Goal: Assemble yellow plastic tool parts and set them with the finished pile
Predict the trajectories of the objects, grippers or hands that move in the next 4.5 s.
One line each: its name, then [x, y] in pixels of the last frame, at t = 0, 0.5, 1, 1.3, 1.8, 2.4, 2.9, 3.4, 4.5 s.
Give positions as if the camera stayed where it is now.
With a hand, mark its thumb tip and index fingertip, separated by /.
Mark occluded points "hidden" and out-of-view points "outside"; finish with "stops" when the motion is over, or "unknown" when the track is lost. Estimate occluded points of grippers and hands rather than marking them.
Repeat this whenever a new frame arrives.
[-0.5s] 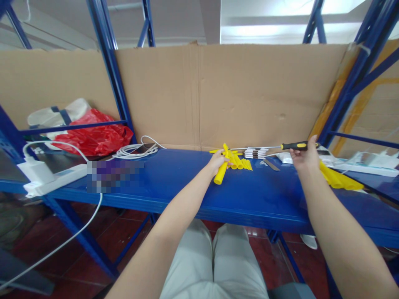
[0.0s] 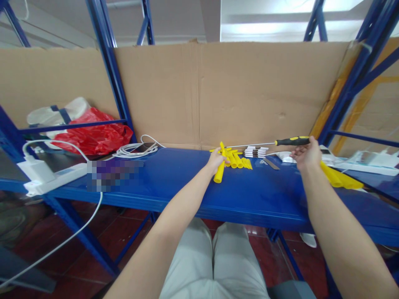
right hand: [311, 138]/[304, 143] [314, 137]/[305, 142] [306, 137]/[306, 144] [315, 133]/[304, 142] [303, 134]/[301, 144] [298, 134]/[300, 144] [300, 132]/[300, 143] [304, 133]/[304, 145] [300, 134]/[301, 144]

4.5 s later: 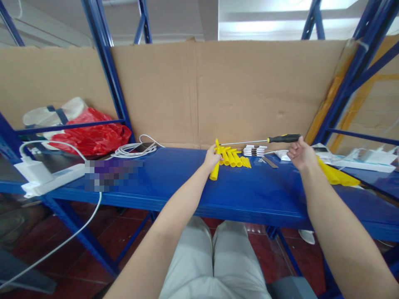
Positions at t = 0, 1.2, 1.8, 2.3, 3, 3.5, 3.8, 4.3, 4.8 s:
black and yellow screwdriver: [266, 140] [266, 142] [266, 143] [271, 145] [270, 152] [267, 155] [261, 159] [251, 164] [246, 167]
left hand: [222, 158]/[219, 144] [222, 157]/[219, 143] [222, 158]/[219, 143] [224, 159]/[221, 143] [221, 160]/[221, 149] stops
right hand: [298, 133]/[299, 142] [298, 139]/[299, 143] [297, 136]/[299, 145] [303, 141]/[303, 145] [299, 141]/[302, 146] [293, 141]/[297, 147] unknown

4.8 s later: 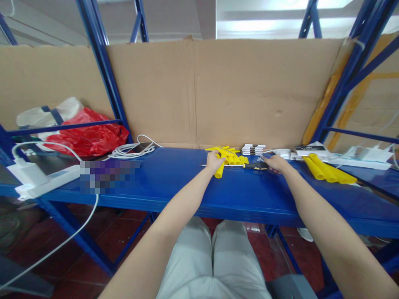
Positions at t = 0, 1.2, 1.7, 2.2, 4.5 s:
black and yellow screwdriver: [244, 166] [236, 164] stops
black and white card sleeve: hidden [250, 147] [250, 144] [250, 140] [231, 137]
right hand: [262, 158]/[265, 169] [247, 151]/[247, 143] unknown

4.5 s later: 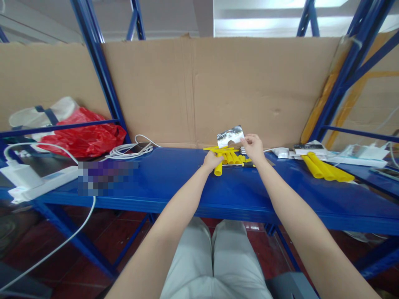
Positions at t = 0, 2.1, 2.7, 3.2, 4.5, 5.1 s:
yellow T-shaped plastic scraper: [219, 163] [233, 164] [238, 163] [235, 162] [312, 162] [312, 158]
black and white card sleeve: [230, 136] [223, 143] [222, 148] [217, 149] [307, 138] [304, 147]
left hand: [222, 158]/[221, 155] [214, 139]/[222, 144] [224, 143]/[224, 145] [217, 148]/[217, 145] [211, 151]/[211, 146] [214, 155]/[215, 150]
right hand: [239, 137]/[239, 141] [230, 142]/[232, 146] [231, 144]/[236, 145] [221, 159]/[225, 151] [305, 152]/[300, 146] [301, 154]/[302, 152]

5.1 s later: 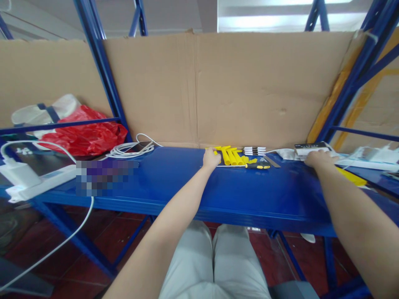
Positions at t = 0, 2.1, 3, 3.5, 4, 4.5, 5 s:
yellow T-shaped plastic scraper: [319, 160] hidden [295, 172] [294, 171] [293, 168] [301, 165] [301, 164]
black and white card sleeve: [311, 149] [286, 160] [284, 156] [289, 151] [294, 147] [302, 141] [289, 149]
left hand: [216, 156]/[217, 150] [213, 163]/[212, 156] stops
right hand: [307, 156]/[309, 153] [285, 163]/[293, 157] [287, 163]/[288, 157] [284, 161]/[282, 155] [284, 156]/[283, 149] [295, 152]/[293, 148] [290, 156]/[286, 153]

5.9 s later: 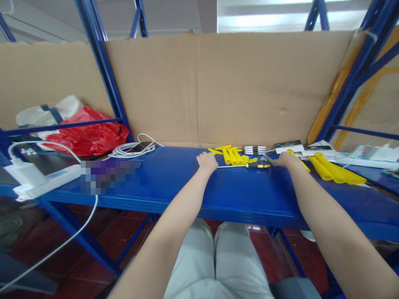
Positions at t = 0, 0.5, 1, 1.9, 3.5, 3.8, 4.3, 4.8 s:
yellow T-shaped plastic scraper: [214, 152] [214, 152] [213, 143] [216, 144] [217, 145] [220, 146] [229, 152] [230, 153]
flat metal blade: hidden [267, 158] [267, 158] [271, 159] [272, 159] [270, 145] [242, 140] [237, 148]
left hand: [212, 160]/[210, 157] [209, 160]/[209, 153] [212, 155]/[207, 145] [216, 151]/[213, 149] [216, 153]/[214, 150] [216, 155]/[215, 150] [227, 155]/[225, 154] [228, 158]/[226, 153]
right hand: [266, 158]/[278, 159] [264, 157]/[277, 159] [264, 156]/[277, 159] [273, 164]/[277, 166] [270, 156]/[280, 156] [272, 146]/[272, 151] [248, 142]/[250, 147] [238, 149]/[244, 155]

